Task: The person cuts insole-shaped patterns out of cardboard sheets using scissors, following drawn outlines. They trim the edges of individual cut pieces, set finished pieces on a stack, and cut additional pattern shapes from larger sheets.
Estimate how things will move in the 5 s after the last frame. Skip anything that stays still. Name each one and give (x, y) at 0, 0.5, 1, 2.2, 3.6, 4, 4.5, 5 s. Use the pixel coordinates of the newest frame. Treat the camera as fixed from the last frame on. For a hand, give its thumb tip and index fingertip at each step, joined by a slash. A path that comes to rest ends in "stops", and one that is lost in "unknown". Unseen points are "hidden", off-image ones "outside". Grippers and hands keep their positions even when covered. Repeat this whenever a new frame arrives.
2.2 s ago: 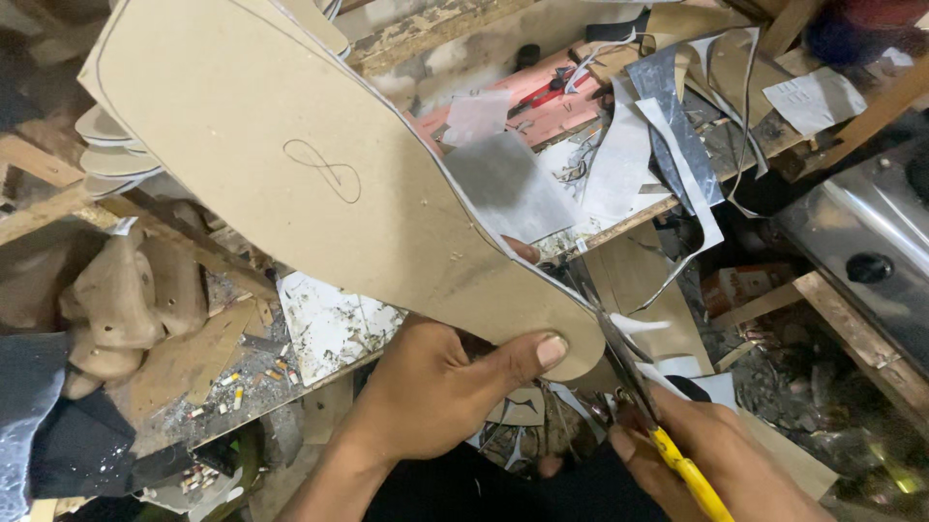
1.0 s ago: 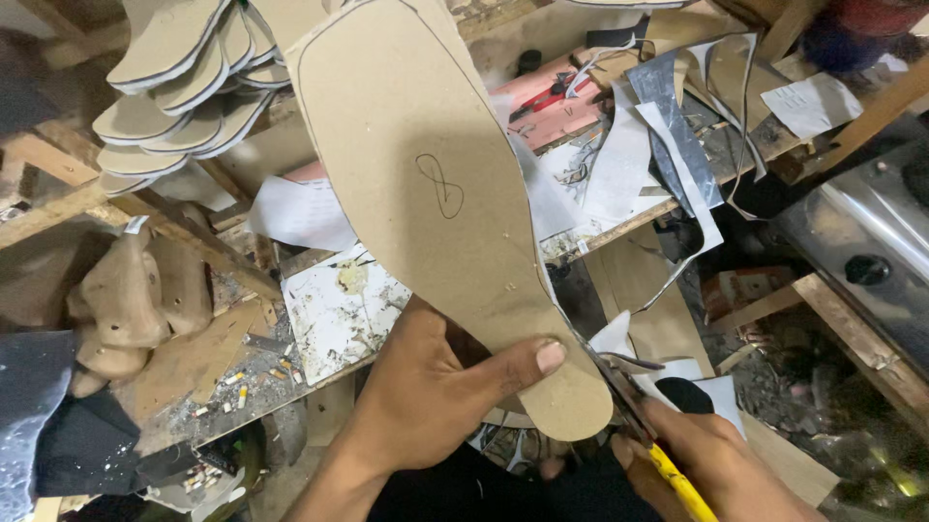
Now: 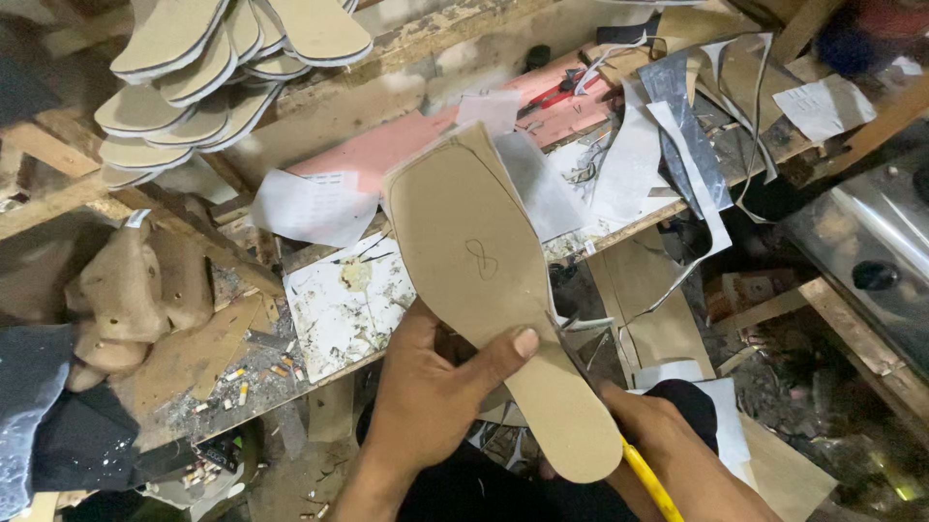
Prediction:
yellow-handled scissors: (615, 432) (612, 405) (587, 365) (609, 431) (604, 420) (611, 419) (624, 413) (652, 437)
cardboard insole marked 8: (493, 297) (507, 323) (534, 371) (543, 394) (541, 411) (547, 425) (528, 439) (485, 458)
left hand: (526, 333)/(509, 302) (540, 347)/(521, 321) (550, 356)/(538, 340) (552, 368)/(529, 326) (544, 340)/(544, 309) (556, 353)/(564, 338) (557, 370)/(564, 354) (555, 396)/(566, 386)
right hand: (581, 424)/(551, 414) (590, 447)/(567, 399) (580, 432)/(557, 399) (605, 427)/(581, 395) (584, 446)/(575, 410) (570, 436)/(553, 372) (583, 433)/(565, 396) (641, 467)/(634, 442)

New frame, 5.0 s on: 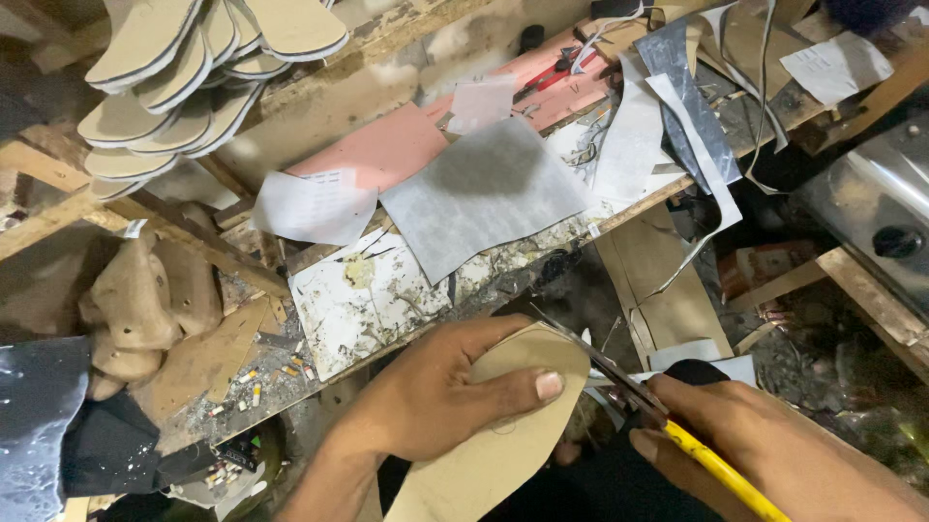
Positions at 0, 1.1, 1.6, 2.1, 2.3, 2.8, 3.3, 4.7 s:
yellow-handled scissors: (662, 421) (591, 400) (602, 405) (614, 404) (617, 404) (619, 415) (633, 403) (628, 399)
cardboard insole marked 8: (486, 449) (377, 367) (369, 368) (352, 358) (346, 328) (373, 284) (413, 275) outside
left hand: (554, 384)/(567, 373) (516, 328)/(519, 312) (526, 338)/(527, 325) (530, 346)/(535, 334) (524, 347)/(528, 333) (516, 353)/(521, 342) (527, 366)/(531, 356) (110, 119)/(3, 93)
right hand: (651, 452)/(644, 426) (551, 412)/(539, 365) (560, 412)/(554, 384) (576, 415)/(562, 378) (582, 419)/(572, 391) (596, 439)/(588, 420) (601, 421)/(597, 406) (617, 412)/(634, 402)

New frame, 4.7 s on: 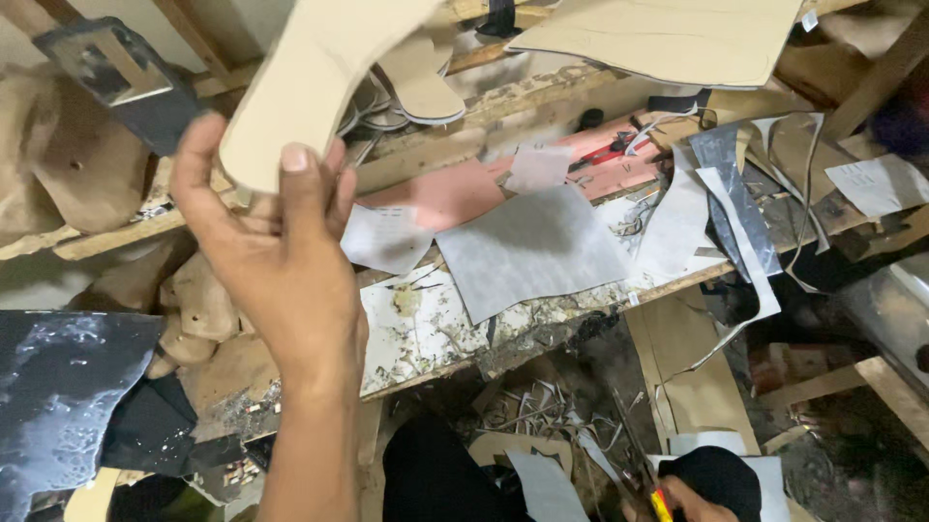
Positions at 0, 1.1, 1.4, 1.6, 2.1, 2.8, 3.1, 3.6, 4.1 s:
yellow-handled scissors: (647, 476) (704, 512) outside (702, 494) outside (730, 297) (704, 437) (631, 514) (630, 506)
cardboard insole marked 8: (322, 65) (313, 117) stops
cardboard sheet with two insole outlines: (544, 489) (529, 462) (553, 443) (578, 455) (543, 335) (619, 419) (495, 320) (568, 284) (566, 276)
left hand: (306, 151)/(227, 121) (600, 498)/(578, 494) (563, 438)/(553, 439) (536, 475)/(535, 436) (548, 430)/(532, 394) (534, 486)/(555, 459) (508, 393)/(495, 353) (574, 390)/(567, 356) (574, 399)/(565, 370)
right hand: (635, 487)/(653, 480) outside outside (666, 506)/(687, 511) (775, 506)/(784, 498) (678, 334)/(682, 316) (689, 459)/(680, 427) outside/(595, 475) outside/(612, 488)

